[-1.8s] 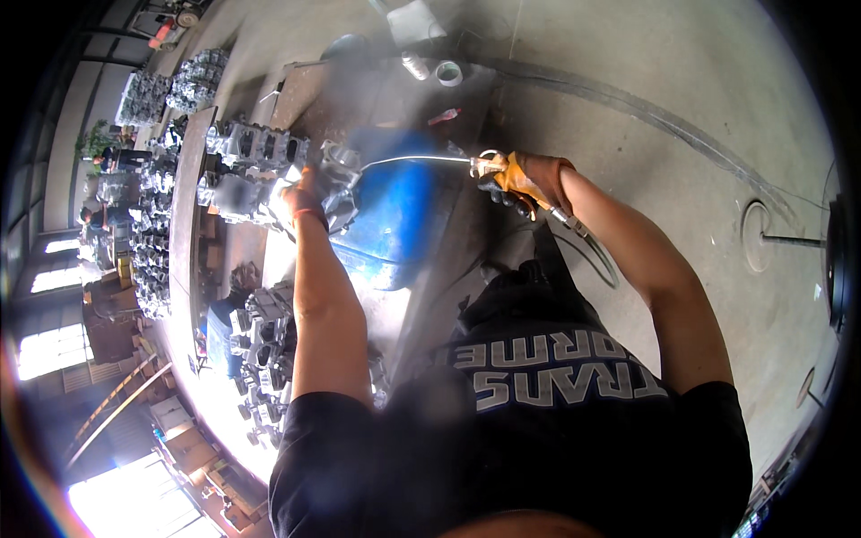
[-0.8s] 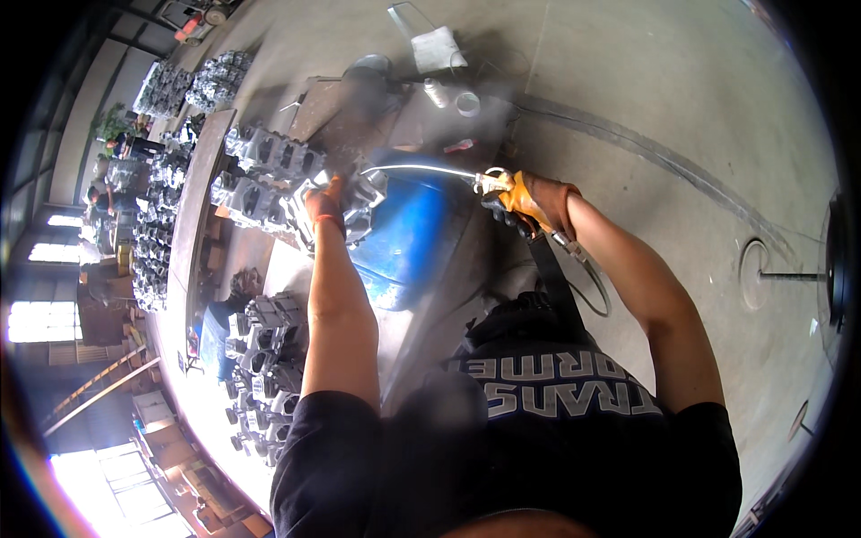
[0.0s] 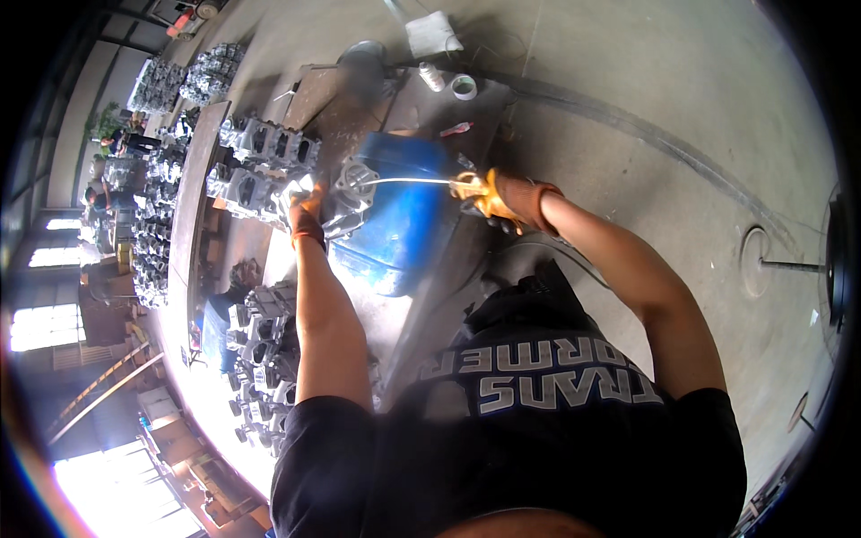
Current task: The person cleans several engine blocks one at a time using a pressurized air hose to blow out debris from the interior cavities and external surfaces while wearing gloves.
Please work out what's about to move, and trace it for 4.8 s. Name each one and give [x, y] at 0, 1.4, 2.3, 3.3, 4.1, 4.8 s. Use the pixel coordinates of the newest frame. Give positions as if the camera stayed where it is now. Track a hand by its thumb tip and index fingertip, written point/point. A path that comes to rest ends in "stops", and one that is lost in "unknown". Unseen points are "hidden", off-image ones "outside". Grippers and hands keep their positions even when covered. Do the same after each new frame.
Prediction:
air blow gun with long nozzle: [465, 186] [460, 189] [485, 199] [479, 223] [458, 218] [469, 194]
cast aluminum engine housing: [336, 198] [332, 211] [328, 210] [324, 211] [328, 209] [336, 205]
left hand: [318, 180]/[314, 190] [312, 212]/[309, 215] [306, 210]/[308, 215] [304, 206]/[304, 213] [315, 200]/[312, 205] [324, 201]/[319, 203]
right hand: [477, 207]/[462, 198] [472, 187]/[455, 194] [503, 204]/[500, 206] [500, 222]/[497, 225] [479, 230]/[477, 220] [485, 217]/[493, 186]

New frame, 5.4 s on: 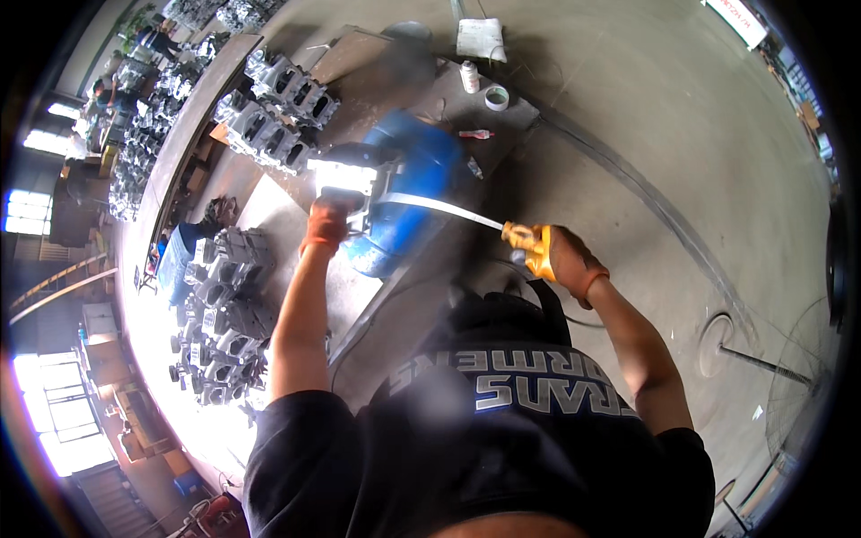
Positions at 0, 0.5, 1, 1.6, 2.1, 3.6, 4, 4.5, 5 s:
air blow gun with long nozzle: [514, 233] [520, 215] [465, 188] [471, 219] [487, 189] [480, 234] [498, 243] [491, 190] [506, 237]
cast aluminum engine housing: [352, 182] [342, 170] [383, 168] [384, 165] [386, 168] [384, 180] [383, 180] [387, 180] [379, 186]
left hand: [350, 222]/[348, 204] [325, 152]/[351, 152] [351, 169]/[353, 177] [354, 161]/[351, 168] [351, 171]/[351, 180] [350, 191]/[345, 191] [349, 196]/[345, 192] [334, 174]/[348, 177] [328, 199]/[337, 192]
right hand: [543, 231]/[523, 234] [538, 222]/[528, 217] [465, 203]/[456, 194] [469, 228]/[466, 226] [476, 204]/[469, 197] [489, 245]/[483, 230] [509, 247]/[495, 246] [485, 195]/[477, 198] [513, 243]/[504, 241]

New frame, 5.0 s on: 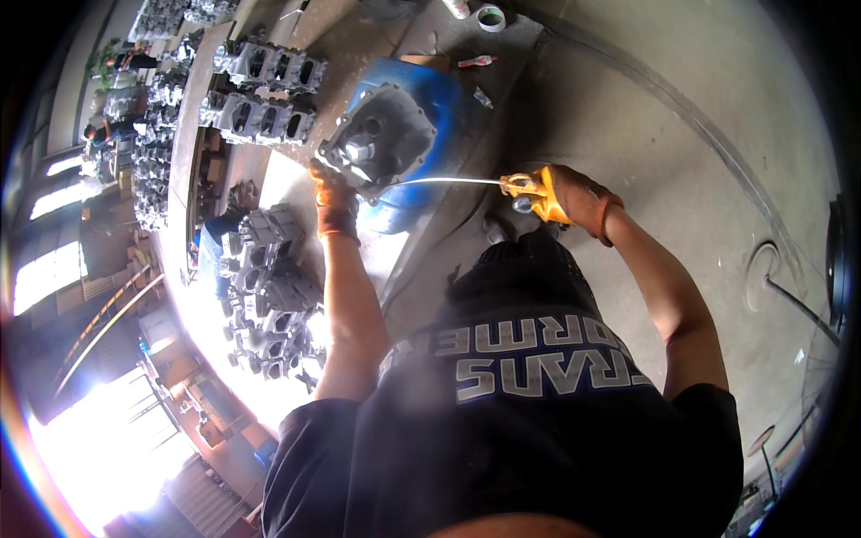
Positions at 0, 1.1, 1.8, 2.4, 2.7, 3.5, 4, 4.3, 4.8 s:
air blow gun with long nozzle: [514, 184] [473, 181] [462, 138] [491, 152] [487, 126] [507, 137] [512, 138] [485, 121] [501, 144]
cast aluminum engine housing: [379, 141] [381, 143] [377, 141] [385, 135] [381, 136] [388, 136] [324, 144] [364, 162] [339, 183]
left hand: [328, 169]/[338, 157] [331, 158]/[341, 152] [325, 153]/[337, 147] [326, 157]/[338, 154] [331, 154]/[345, 150] [347, 142]/[344, 138] [371, 150]/[365, 153] [401, 163]/[365, 151] [307, 194]/[287, 206]
right hand: [522, 192]/[513, 188] [483, 203]/[487, 188] [465, 160]/[463, 150] [489, 175]/[474, 160] [496, 153]/[485, 151] [512, 150]/[510, 147] [515, 150]/[506, 142] [500, 143]/[498, 132] [510, 152]/[500, 153]

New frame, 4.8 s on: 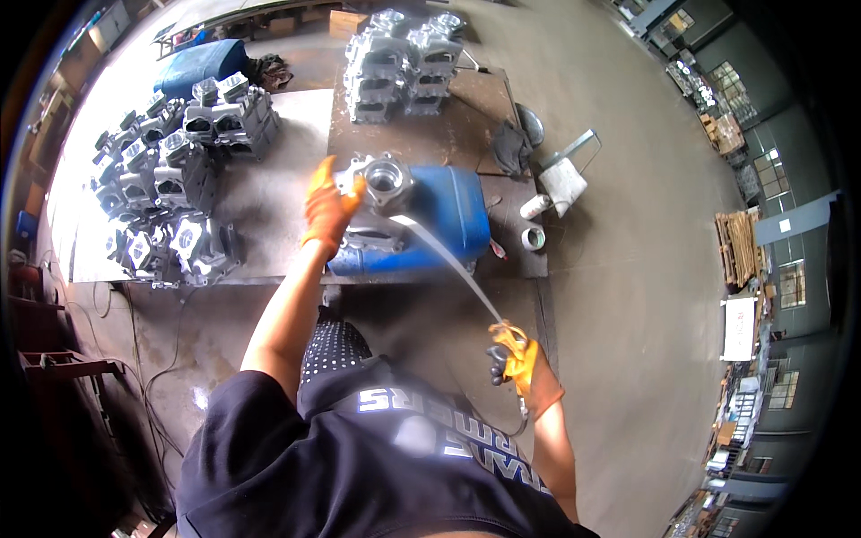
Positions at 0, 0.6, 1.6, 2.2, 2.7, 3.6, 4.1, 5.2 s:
air blow gun with long nozzle: [504, 332] [435, 213] hidden [387, 217] [432, 240] [504, 314] [494, 309] [465, 309]
cast aluminum engine housing: [373, 202] [322, 174] [328, 98] stops
cast aluminum engine housing: [204, 249] [204, 249] [204, 249] [211, 258] [244, 235] [434, 196] [430, 200] [392, 203]
left hand: [358, 179]/[333, 159] [314, 154]/[306, 153] [320, 92]/[313, 84] [191, 256]/[178, 245] [235, 238]/[223, 235] [430, 234]/[423, 229] [420, 242]/[417, 234] [391, 150]/[390, 142]
right hand: [506, 342]/[494, 333] [426, 217]/[426, 213] [386, 257]/[389, 253] [383, 229]/[382, 222] [427, 259]/[428, 239] [513, 322]/[509, 312] [493, 326]/[494, 313] [456, 314]/[453, 302]

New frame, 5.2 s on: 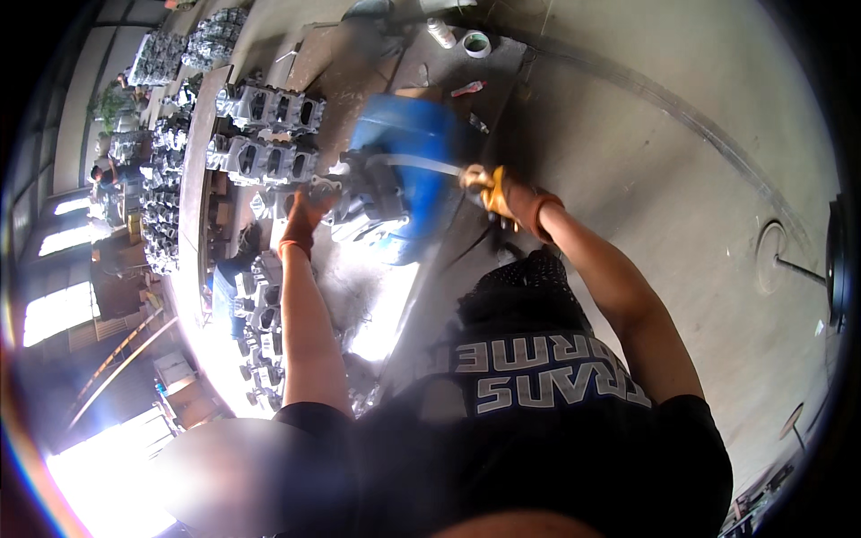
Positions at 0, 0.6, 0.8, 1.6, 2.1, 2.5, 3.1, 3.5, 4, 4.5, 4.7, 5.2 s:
air blow gun with long nozzle: [474, 178] [473, 192] [477, 202] [460, 193] [468, 183] [467, 187] [481, 186] [468, 191] [461, 188] [482, 200] [495, 189] [487, 218]
cast aluminum engine housing: [361, 196] hidden hidden [373, 209] [372, 195] [363, 200] [368, 191] [370, 186] [364, 192] [358, 201] [366, 191] [362, 193]
left hand: [310, 188]/[308, 182] [370, 161]/[358, 153] [440, 113]/[426, 103] [356, 172]/[338, 169] [322, 181]/[326, 180] [333, 187]/[327, 197] [331, 190]/[331, 190] [327, 182]/[329, 186] [335, 191]/[331, 192] [317, 188]/[321, 190] [325, 182]/[327, 185] [330, 186]/[330, 191]
right hand: [470, 192]/[464, 185] [487, 172]/[474, 177] [520, 160]/[509, 165] [476, 173]/[463, 178] [466, 191]/[458, 179] [472, 217]/[463, 196] [470, 214]/[471, 203] [460, 204]/[460, 195] [469, 202]/[464, 196] [482, 210]/[482, 212] [484, 220]/[477, 212] [490, 219]/[488, 220]

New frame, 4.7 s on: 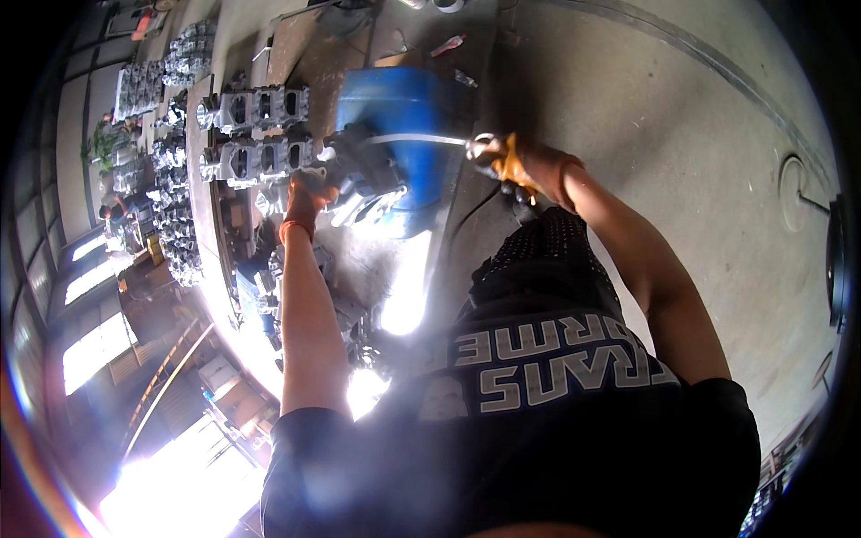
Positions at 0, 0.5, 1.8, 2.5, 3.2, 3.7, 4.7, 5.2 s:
air blow gun with long nozzle: [483, 148] [484, 179] [446, 155] [451, 157] [468, 169] [490, 164] [489, 145] [465, 153]
left hand: [316, 171]/[319, 173] [324, 173]/[325, 177] [329, 172]/[325, 173] [324, 185]/[311, 176] [317, 183]/[308, 175] [332, 184]/[311, 170] [328, 194]/[308, 172] [331, 192]/[313, 176]
right hand: [476, 184]/[470, 175] [486, 179]/[486, 181] [453, 158]/[444, 142] [445, 183]/[449, 162] [466, 169]/[470, 183] [480, 178]/[480, 184] [491, 169]/[483, 162] [484, 180]/[471, 169]

